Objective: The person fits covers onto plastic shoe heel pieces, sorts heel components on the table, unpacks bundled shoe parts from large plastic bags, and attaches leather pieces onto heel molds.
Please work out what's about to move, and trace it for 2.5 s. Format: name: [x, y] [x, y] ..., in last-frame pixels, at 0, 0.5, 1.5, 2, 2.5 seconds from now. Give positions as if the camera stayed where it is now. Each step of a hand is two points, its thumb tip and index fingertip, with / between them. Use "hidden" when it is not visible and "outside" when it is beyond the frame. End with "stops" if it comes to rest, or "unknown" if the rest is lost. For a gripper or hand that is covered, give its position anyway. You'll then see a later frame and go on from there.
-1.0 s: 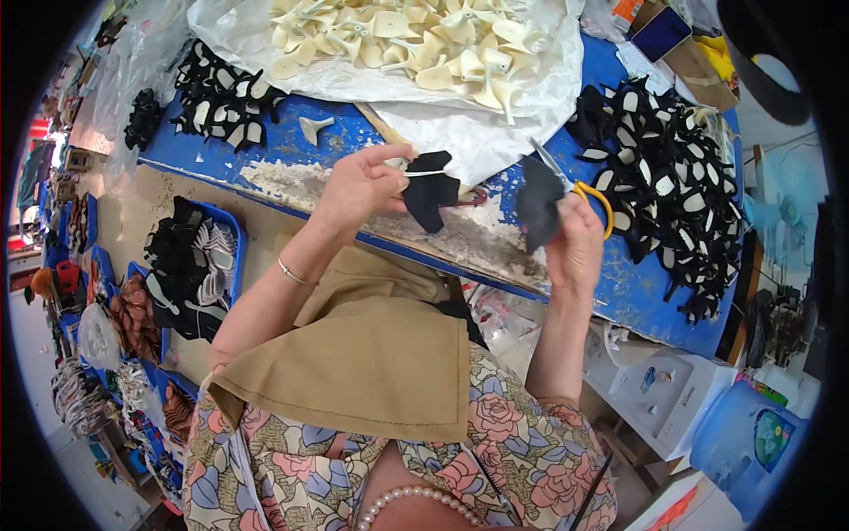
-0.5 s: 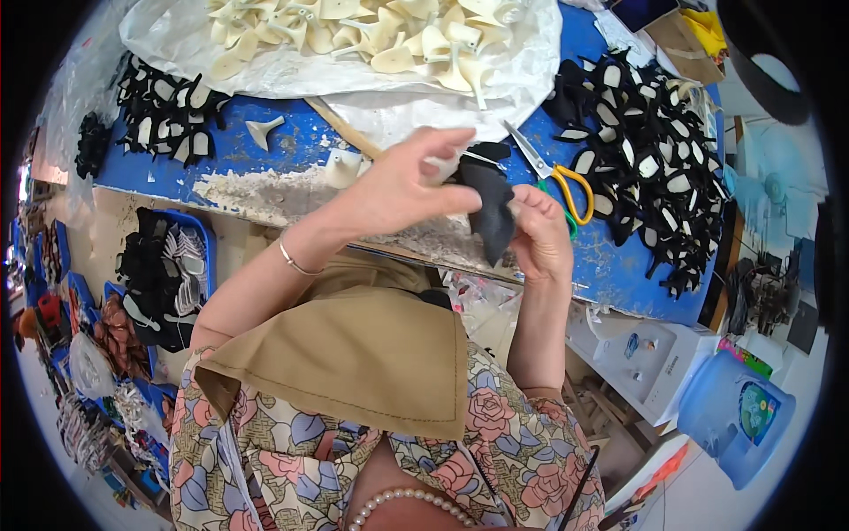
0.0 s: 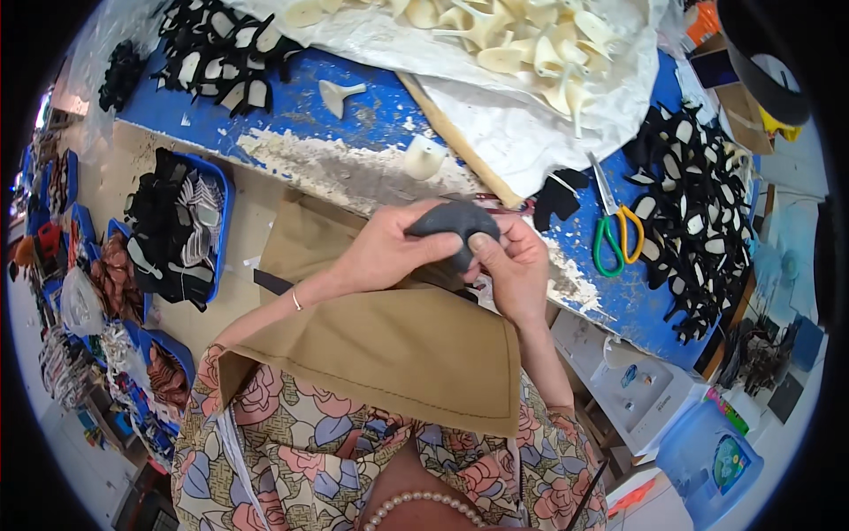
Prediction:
dark gray leather heel cover: [455, 226] [351, 178] stops
cream plastic shoe heel: [423, 158] [410, 162] [385, 167] [385, 174] [376, 175]
left hand: [453, 241]/[461, 217] [338, 175]/[350, 164] [339, 165]/[364, 150] [334, 167]/[362, 158] [337, 173]/[365, 166]
right hand: [474, 233]/[476, 232] [424, 152]/[426, 162] [392, 176]/[392, 150] [392, 181]/[392, 158] [385, 184]/[382, 160]

